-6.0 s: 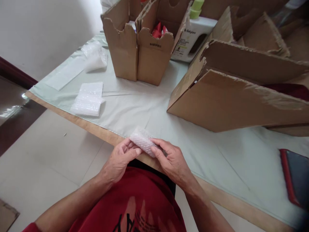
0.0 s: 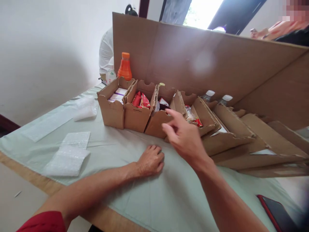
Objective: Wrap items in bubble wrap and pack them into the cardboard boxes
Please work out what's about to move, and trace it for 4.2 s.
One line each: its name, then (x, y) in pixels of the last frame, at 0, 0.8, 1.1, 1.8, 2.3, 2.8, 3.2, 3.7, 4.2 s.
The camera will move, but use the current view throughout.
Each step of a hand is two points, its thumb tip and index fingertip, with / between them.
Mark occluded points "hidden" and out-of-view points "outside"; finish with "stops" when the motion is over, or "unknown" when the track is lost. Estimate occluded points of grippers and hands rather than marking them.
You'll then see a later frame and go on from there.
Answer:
bubble wrap sheet: (69, 154) (69, 154) (69, 154) (69, 154) (69, 154) (74, 160) (89, 171) (119, 208) (118, 199)
cardboard box with bright red snack bags: (140, 108) outside (192, 206) (197, 148) (188, 145) stops
left hand: (163, 165)/(162, 161) (117, 190)/(116, 169) (136, 196)/(132, 189) (147, 163)/(146, 147) (82, 163)/(80, 150) (73, 173)/(67, 162) (88, 178)/(89, 159) outside (83, 190)/(81, 173)
right hand: (165, 124)/(164, 110) outside/(252, 214) outside/(198, 220) (197, 181)/(195, 177) unknown

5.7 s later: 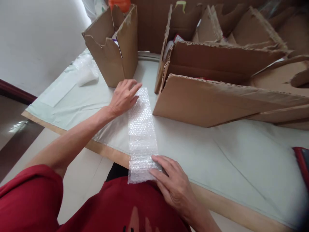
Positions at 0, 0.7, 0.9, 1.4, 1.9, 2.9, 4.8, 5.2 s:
bubble wrap sheet: (142, 135) (140, 123) (139, 123) (136, 125) (140, 133) (137, 137) (239, 91) (239, 91)
cardboard box with bright red snack bags: (222, 87) (222, 87) (222, 87) (222, 87) (222, 87) (222, 87) (222, 87) (211, 95)
left hand: (136, 97)/(142, 87) (131, 143)/(133, 128) (133, 154)/(131, 134) (126, 142)/(130, 133) (129, 154)/(135, 145) (127, 139)/(128, 129) (145, 143)/(149, 125) (183, 108)/(173, 86)
right hand: (160, 174)/(151, 173) (152, 157)/(145, 148) (148, 153)/(142, 151) (151, 153)/(144, 147) (147, 151)/(141, 149) (147, 150)/(143, 143) outside (246, 117)/(245, 109)

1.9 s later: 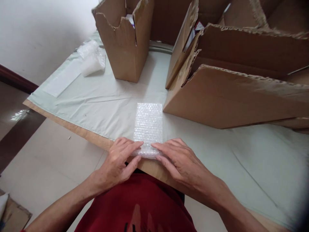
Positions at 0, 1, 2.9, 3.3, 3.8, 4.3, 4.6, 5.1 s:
bubble wrap sheet: (148, 131) (145, 135) (270, 92) (270, 92) (232, 78) (185, 119) (170, 116) (172, 111)
cardboard box with bright red snack bags: (239, 84) (239, 84) (239, 84) (235, 94) (180, 76) (167, 103) (165, 99) (176, 89)
left hand: (138, 153)/(146, 145) (136, 137)/(137, 127) (156, 143)/(162, 124) (205, 107)/(193, 82) (147, 110)/(127, 87) (133, 96)/(132, 74) (142, 119)/(132, 98) (150, 126)/(150, 104)
right hand: (158, 151)/(150, 149) (157, 149)/(153, 142) unknown

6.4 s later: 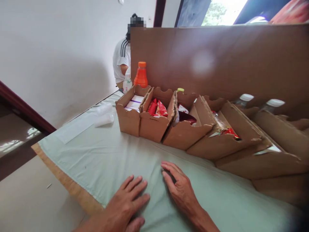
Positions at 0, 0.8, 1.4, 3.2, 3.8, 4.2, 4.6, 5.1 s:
bubble wrap sheet: (104, 117) (104, 117) (104, 117) (104, 117) (116, 135) (122, 141) (125, 140) hidden
cardboard box with white tissue packs: (132, 111) (108, 125) (144, 182) (202, 167) stops
left hand: (141, 219)/(151, 197) (101, 202)/(100, 181) (108, 202)/(108, 180) (142, 171)/(147, 155) (123, 149)/(122, 136) (107, 133)/(106, 125) (109, 127)/(107, 125) unknown
right hand: (164, 170)/(159, 166) (120, 139)/(118, 145) (190, 231)/(186, 189) unknown

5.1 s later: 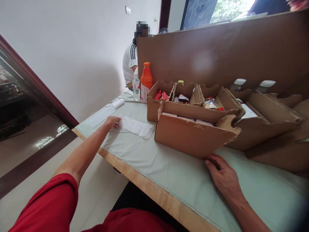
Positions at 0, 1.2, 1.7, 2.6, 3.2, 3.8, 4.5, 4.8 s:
bubble wrap sheet: hidden (180, 179) (179, 176) (192, 119) (197, 124) (192, 120) (171, 110) (183, 148)
cardboard box with white tissue packs: (192, 130) (192, 130) (192, 130) (192, 130) (192, 130) (188, 130) (173, 120) (185, 151)
right hand: (207, 159)/(205, 156) (210, 184)/(206, 177) (213, 193)/(210, 173) (231, 128)/(218, 130) (223, 128)/(219, 132) (217, 142)/(224, 126) (199, 132)/(206, 114) (223, 177)/(237, 155)

